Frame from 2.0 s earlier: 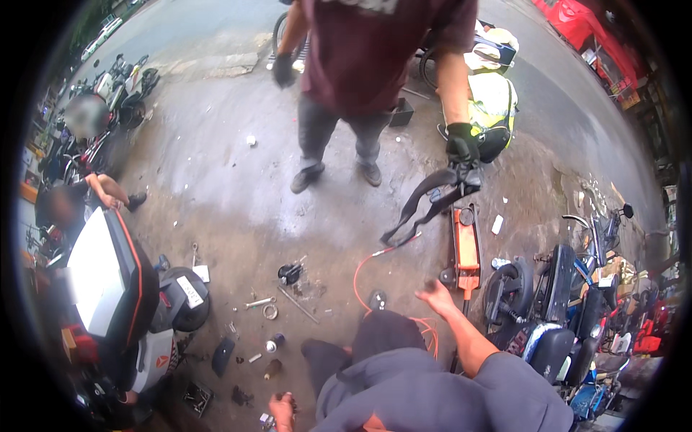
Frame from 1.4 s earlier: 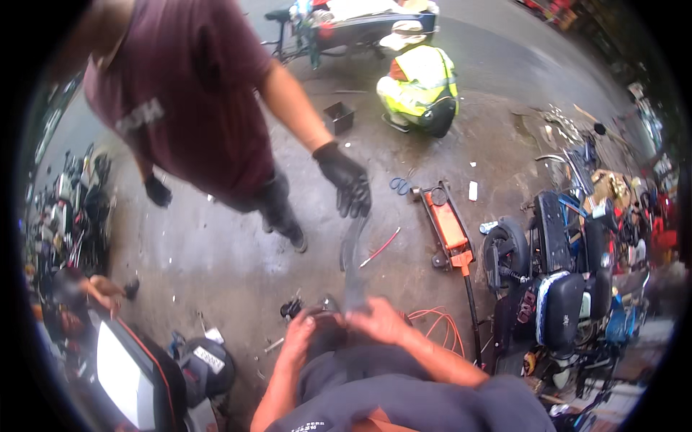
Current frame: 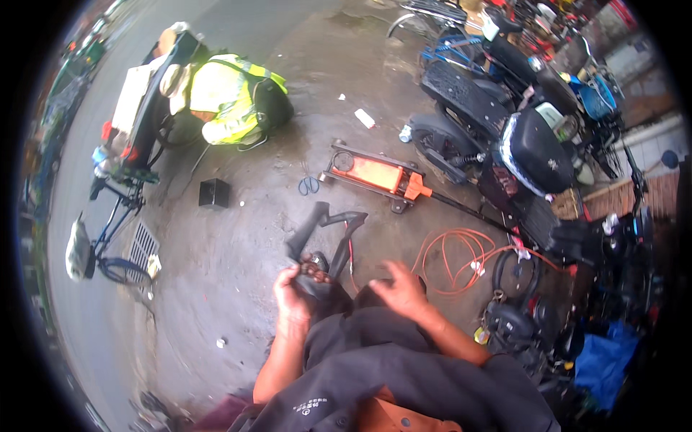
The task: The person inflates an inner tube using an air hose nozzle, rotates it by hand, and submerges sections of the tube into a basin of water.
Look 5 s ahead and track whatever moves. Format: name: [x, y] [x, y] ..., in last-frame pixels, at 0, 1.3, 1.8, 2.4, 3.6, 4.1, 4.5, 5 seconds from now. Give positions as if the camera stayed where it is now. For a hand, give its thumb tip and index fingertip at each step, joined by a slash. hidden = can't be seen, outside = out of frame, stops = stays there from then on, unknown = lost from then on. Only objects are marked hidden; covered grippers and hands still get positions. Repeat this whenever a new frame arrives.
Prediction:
black rubber inner tube: [316, 257] [305, 171] [309, 214] [291, 179] [348, 234] [354, 230] [358, 209] [345, 192]
orange air hose with brass-tipped nozzle: [350, 248] [350, 248] [345, 245] [376, 233] [387, 385] [367, 302] [361, 274] [361, 246]
left hand: [295, 261]/[308, 250] [296, 184]/[299, 186] [299, 219]/[300, 221] [328, 192]/[334, 194] [346, 272]/[361, 262] [349, 293]/[357, 290] [342, 254]/[348, 251] [336, 230]/[338, 223]
right hand: [374, 286]/[383, 265] [340, 259]/[342, 263] [338, 233]/[346, 232] [362, 218]/[378, 219] [391, 405]/[394, 380] [387, 315]/[371, 282] [382, 289]/[362, 251] [372, 243]/[361, 230]

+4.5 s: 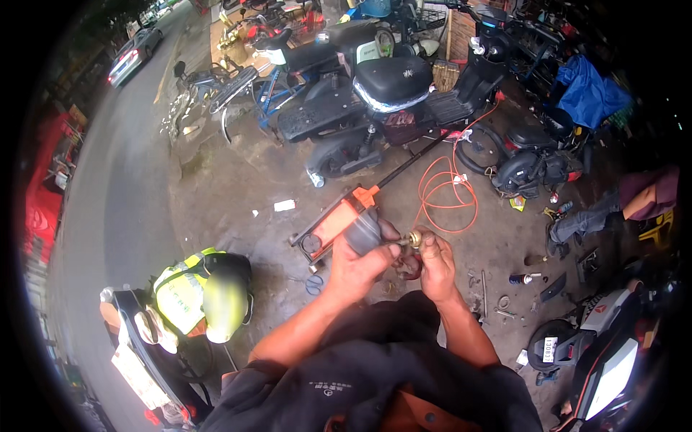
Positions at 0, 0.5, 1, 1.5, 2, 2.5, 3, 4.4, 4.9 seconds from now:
black rubber inner tube: [365, 233] [342, 235] [341, 236] [327, 225] [320, 220] [318, 213] [317, 223] [279, 236] [326, 256]
orange air hose with brass-tipped nozzle: [414, 248] [393, 240] [374, 236] [371, 224] [354, 217] [357, 208] [352, 222] [354, 225] [424, 189]
left hand: [395, 247]/[395, 243] [376, 244]/[372, 240] [365, 237]/[362, 234] [341, 222]/[343, 222] [333, 224]/[336, 220] [343, 216]/[341, 212] [338, 227]/[338, 224] [342, 232]/[339, 224] [354, 222]/[330, 212]
right hand: [432, 233]/[399, 238] [398, 226]/[383, 233] [374, 230]/[374, 241] [370, 205]/[355, 228] [361, 201]/[347, 228] [366, 196]/[360, 223] [350, 219]/[348, 227] [351, 226]/[352, 235] [416, 191]/[415, 195]

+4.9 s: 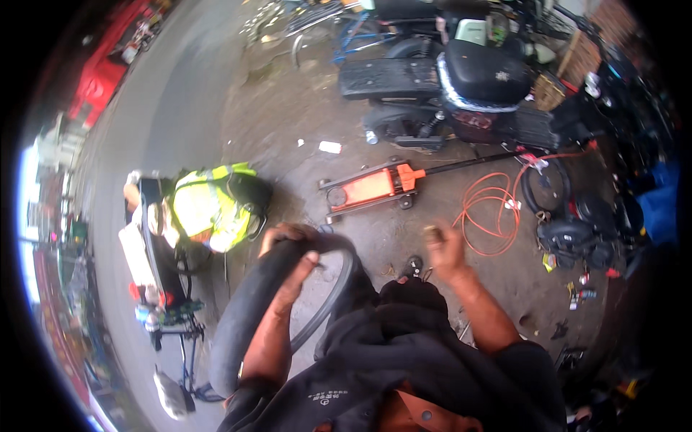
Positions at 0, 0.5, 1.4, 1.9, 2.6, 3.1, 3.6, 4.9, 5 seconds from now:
black rubber inner tube: [270, 281] [249, 314] [190, 377] [185, 376] [196, 427] outside outside [189, 401] [187, 393]
orange air hose with brass-tipped nozzle: [435, 237] [396, 278] hidden hidden hidden hidden hidden hidden hidden
left hand: [318, 257]/[298, 236] [229, 328]/[232, 300] [247, 394]/[226, 394] [245, 391]/[233, 398] [245, 417]/[229, 422] [247, 420]/[233, 426] [257, 418]/[245, 424] [247, 399]/[235, 404] [247, 397]/[234, 402]
right hand: [425, 233]/[425, 232] [341, 277]/[334, 237] [178, 407]/[167, 391] [166, 390]/[152, 377] outside/[152, 421] outside outside [138, 398]/[142, 398] [142, 390]/[149, 393]

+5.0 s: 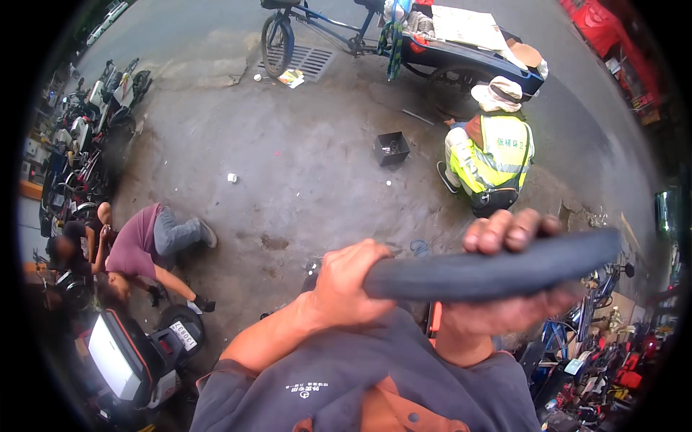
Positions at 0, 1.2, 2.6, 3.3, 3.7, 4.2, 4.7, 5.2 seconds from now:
black rubber inner tube: [487, 275] [439, 236] [501, 415] [484, 382] [419, 273] [412, 282] [437, 388] [418, 414]
left hand: [391, 291]/[386, 265] [382, 278]/[378, 253] [375, 342]/[374, 294] [379, 325]/[373, 297] [398, 299]/[383, 274] [406, 305]/[380, 292] [416, 386]/[380, 375] [401, 381]/[366, 367]
right hand: [588, 301]/[561, 237] [468, 221]/[450, 203] unknown

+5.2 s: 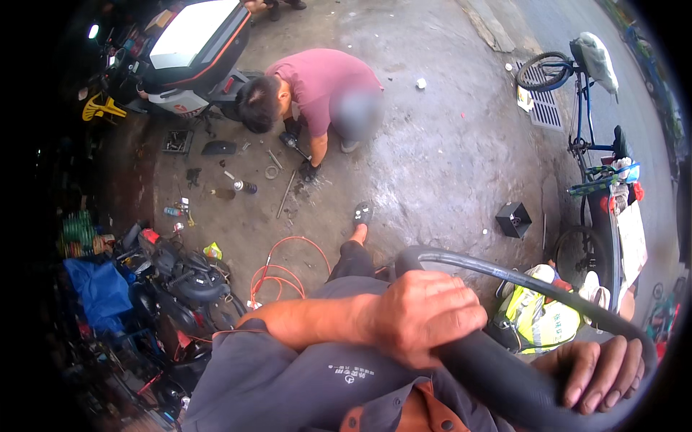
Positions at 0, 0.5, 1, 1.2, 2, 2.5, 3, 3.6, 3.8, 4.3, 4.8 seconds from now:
black rubber inner tube: [514, 383] [505, 389] [510, 381] [496, 398] [514, 375] [536, 350] [536, 350] [526, 349] [530, 356] [520, 407] [535, 340]
left hand: [456, 348]/[473, 308] [442, 324]/[444, 302] [440, 322]/[441, 296] [434, 335]/[435, 309] [458, 342]/[472, 311] [480, 322]/[490, 299] [470, 322]/[480, 300] [472, 332]/[485, 304] [457, 347]/[477, 311] [467, 354]/[489, 337] [475, 323]/[484, 296]

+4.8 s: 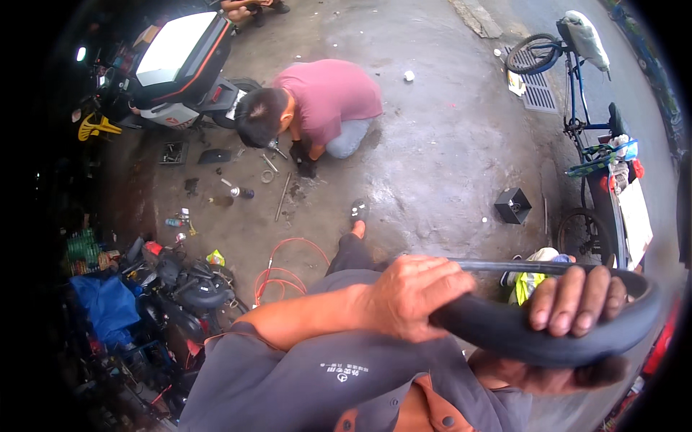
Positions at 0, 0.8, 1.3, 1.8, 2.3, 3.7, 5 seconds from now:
black rubber inner tube: [519, 333] [526, 330] [514, 250] [531, 234] [490, 316] outside outside
left hand: [459, 314]/[463, 284] [449, 303]/[459, 276] [442, 277]/[444, 250] [434, 270]/[438, 243] [451, 193]/[440, 198] [549, 319]/[547, 312] outside
right hand: [625, 363]/[620, 304] [632, 346]/[629, 298] [571, 235]/[550, 217] [532, 241]/[517, 238] [523, 369]/[524, 354] outside outside

